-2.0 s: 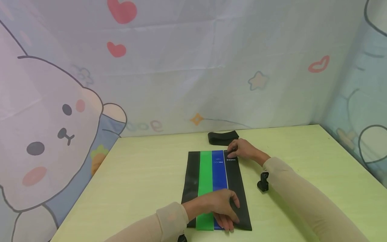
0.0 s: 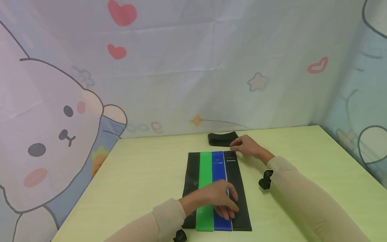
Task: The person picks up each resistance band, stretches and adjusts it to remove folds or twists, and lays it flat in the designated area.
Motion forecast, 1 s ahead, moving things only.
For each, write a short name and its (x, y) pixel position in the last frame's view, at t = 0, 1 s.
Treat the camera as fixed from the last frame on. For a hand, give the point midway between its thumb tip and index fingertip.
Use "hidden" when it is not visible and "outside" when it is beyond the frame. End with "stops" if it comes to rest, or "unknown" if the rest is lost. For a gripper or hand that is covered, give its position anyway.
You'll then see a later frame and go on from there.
left hand: (234, 200) (223, 156)
right hand: (227, 145) (229, 136)

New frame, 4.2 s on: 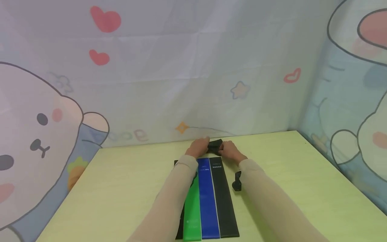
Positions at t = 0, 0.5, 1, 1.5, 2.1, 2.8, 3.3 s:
black resistance band: (215, 146) (213, 147) (210, 149) (208, 148) (207, 148) (209, 149) (215, 146)
left hand: (205, 144) (204, 143) (203, 143) (201, 143) (202, 141) (208, 129) (211, 123)
right hand: (217, 149) (216, 149) (216, 148) (216, 148) (216, 148) (223, 150) (229, 154)

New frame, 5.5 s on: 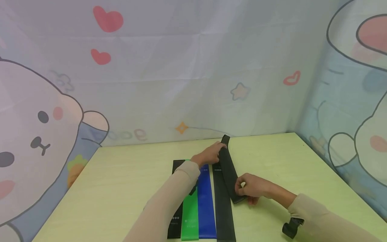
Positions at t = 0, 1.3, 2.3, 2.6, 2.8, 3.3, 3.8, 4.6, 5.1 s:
black resistance band: (229, 171) (227, 174) (230, 178) (232, 179) (233, 180) (233, 183) (234, 186) stops
right hand: (233, 188) (230, 193) (234, 200) (235, 202) (236, 202) (236, 205) (237, 207) stops

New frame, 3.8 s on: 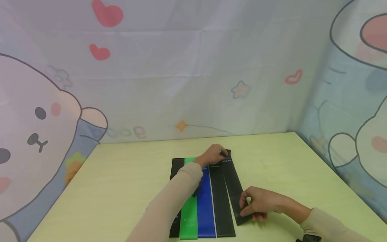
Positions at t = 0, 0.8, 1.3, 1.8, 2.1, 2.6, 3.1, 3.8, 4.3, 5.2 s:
black resistance band: (233, 186) (233, 186) (233, 186) (233, 189) (234, 190) (235, 192) stops
right hand: (237, 207) (235, 208) (236, 209) (237, 211) (238, 213) (238, 214) (238, 213) (239, 214) (239, 215) (240, 219)

